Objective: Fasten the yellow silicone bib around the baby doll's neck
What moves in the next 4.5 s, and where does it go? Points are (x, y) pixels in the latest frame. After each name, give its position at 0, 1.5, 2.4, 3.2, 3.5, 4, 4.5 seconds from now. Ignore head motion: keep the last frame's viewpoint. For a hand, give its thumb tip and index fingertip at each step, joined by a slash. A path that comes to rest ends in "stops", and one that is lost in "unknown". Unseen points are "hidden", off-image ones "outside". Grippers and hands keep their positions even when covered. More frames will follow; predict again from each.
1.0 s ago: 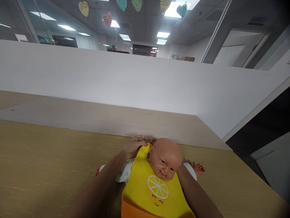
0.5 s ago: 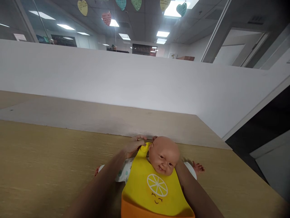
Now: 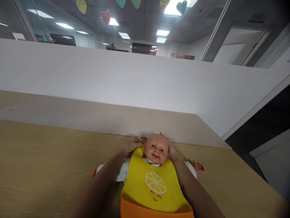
left hand: (142, 147)/(142, 142) (141, 148)/(135, 156) unknown
right hand: (159, 133)/(154, 137) (169, 150)/(167, 154) unknown

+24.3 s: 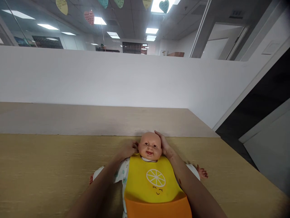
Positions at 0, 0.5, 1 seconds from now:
right hand: (154, 131)/(148, 136) (154, 134)/(154, 138) (160, 145)/(159, 151)

